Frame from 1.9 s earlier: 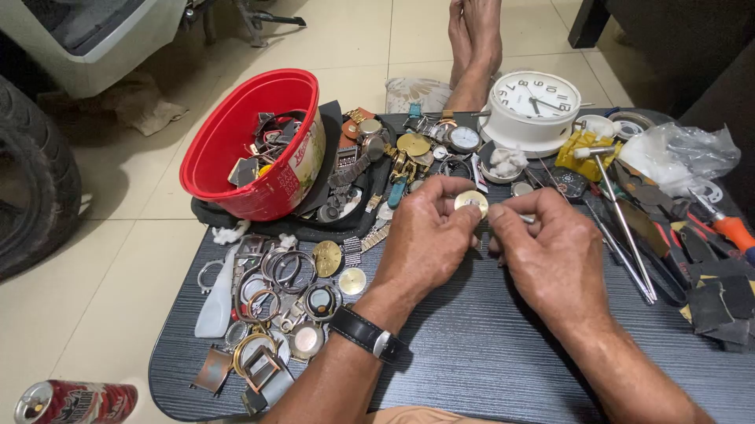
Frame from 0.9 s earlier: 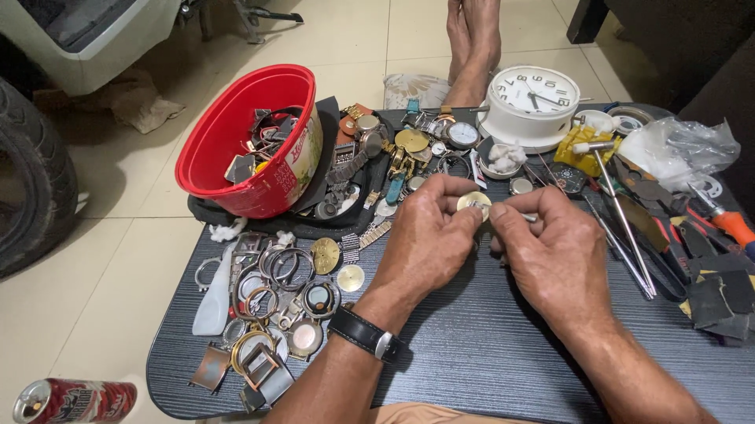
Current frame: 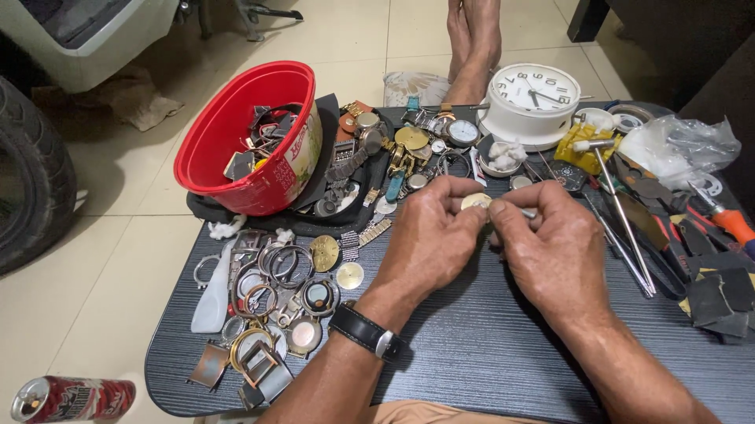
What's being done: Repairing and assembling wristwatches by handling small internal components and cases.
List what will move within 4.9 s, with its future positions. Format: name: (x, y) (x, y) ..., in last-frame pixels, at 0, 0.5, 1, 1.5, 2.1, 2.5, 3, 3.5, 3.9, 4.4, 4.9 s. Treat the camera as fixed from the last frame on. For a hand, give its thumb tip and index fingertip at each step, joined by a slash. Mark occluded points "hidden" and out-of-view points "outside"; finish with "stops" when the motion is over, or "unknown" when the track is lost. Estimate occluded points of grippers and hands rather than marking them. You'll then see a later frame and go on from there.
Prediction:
left hand: (477, 214)/(477, 192) (476, 212)/(476, 193) (475, 211)/(477, 191) (472, 212)/(476, 188) (472, 211)/(478, 189) (466, 203)/(468, 182) (468, 207)/(473, 185) (468, 204)/(470, 182) (463, 201)/(471, 176) (465, 203)/(469, 184) (462, 202)/(466, 183)

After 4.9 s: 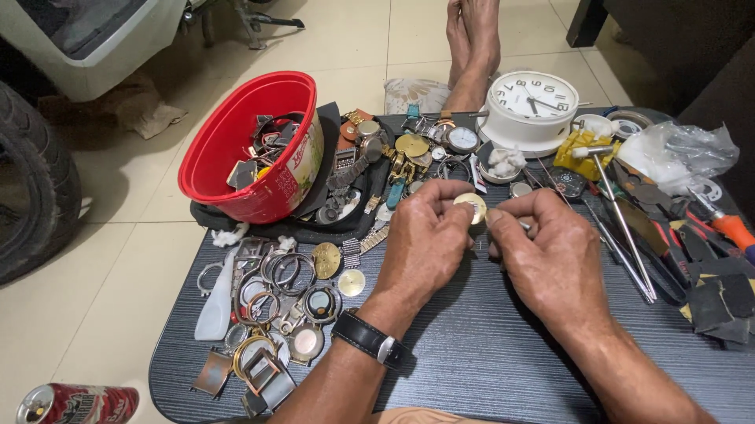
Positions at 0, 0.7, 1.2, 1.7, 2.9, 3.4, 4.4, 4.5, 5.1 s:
left hand: (464, 211)/(468, 192) (473, 211)/(478, 190) (469, 212)/(476, 190) (474, 218)/(484, 197) (467, 211)/(473, 190) (469, 212)/(476, 190) (470, 215)/(481, 194) (475, 216)/(484, 195) (471, 206)/(471, 187)

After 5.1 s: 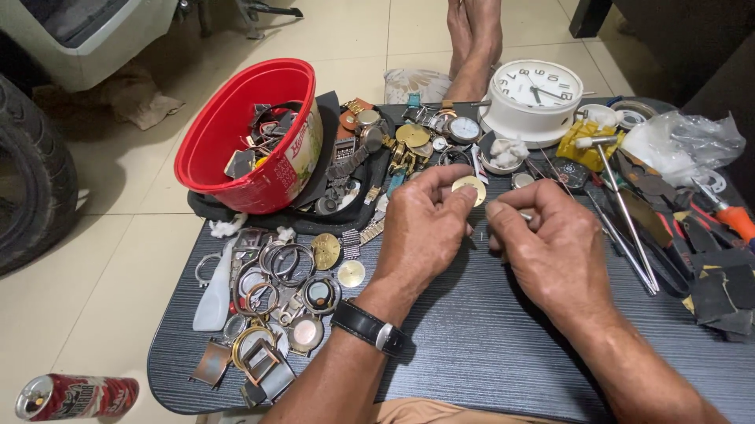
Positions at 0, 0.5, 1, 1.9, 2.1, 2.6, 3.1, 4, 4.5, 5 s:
gold watch dial with movement: (468, 191) (468, 192) (469, 193) (474, 202) (474, 206) (473, 207) (472, 205) (468, 197) (469, 201) (470, 204)
left hand: (471, 196)/(471, 176) (469, 197)/(469, 179) (470, 198)/(472, 179) (470, 206)/(484, 186) (468, 210)/(489, 194) (461, 208)/(464, 171) (460, 205)/(462, 168) (459, 200)/(472, 179) (457, 202)/(460, 166) (460, 203)/(456, 165)

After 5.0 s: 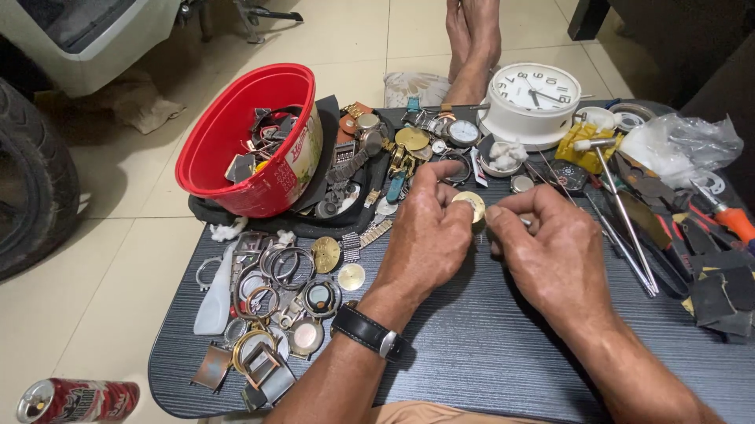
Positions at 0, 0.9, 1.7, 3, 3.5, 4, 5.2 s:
left hand: (460, 207)/(455, 169) (462, 210)/(462, 172) (464, 206)/(471, 173) (464, 197)/(471, 182) (470, 207)/(479, 178) (469, 211)/(472, 189) (466, 206)/(469, 187)

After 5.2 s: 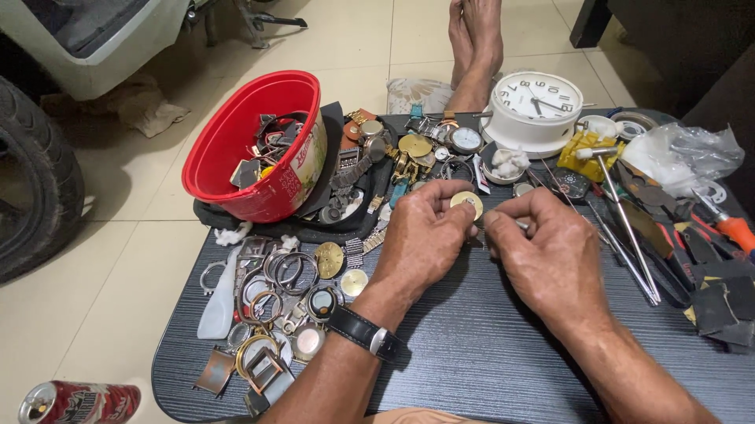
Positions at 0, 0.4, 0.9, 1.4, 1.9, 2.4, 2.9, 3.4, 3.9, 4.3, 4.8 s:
left hand: (467, 212)/(470, 194) (468, 213)/(471, 194) (473, 218)/(477, 200) (477, 225)/(483, 202) (472, 224)/(483, 202) (469, 213)/(473, 193) (469, 198)/(465, 185) stops
right hand: (494, 224)/(498, 225) (495, 224)/(498, 223) (498, 221)/(500, 221) (497, 221)/(502, 220) (499, 221)/(502, 221) (493, 228)/(498, 229) (507, 216)/(511, 213) (499, 216)/(501, 218) (493, 223)/(499, 224) stops

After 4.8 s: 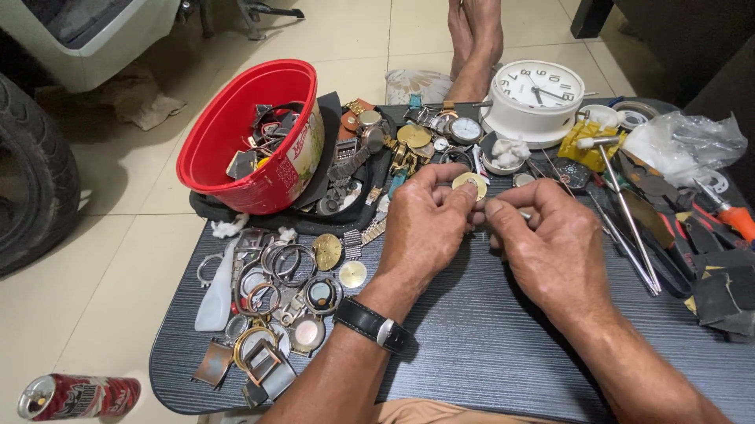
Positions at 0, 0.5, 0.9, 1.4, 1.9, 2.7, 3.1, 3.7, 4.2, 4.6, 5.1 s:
right hand: (495, 213)/(498, 212) (500, 205)/(504, 205) (498, 210)/(502, 206) (494, 205)/(494, 206) (495, 207)/(493, 197) (490, 218)/(489, 220) (497, 209)/(498, 202) (496, 218)/(497, 218) (498, 217)/(497, 219) (493, 216)/(494, 217) (490, 221)/(489, 223)

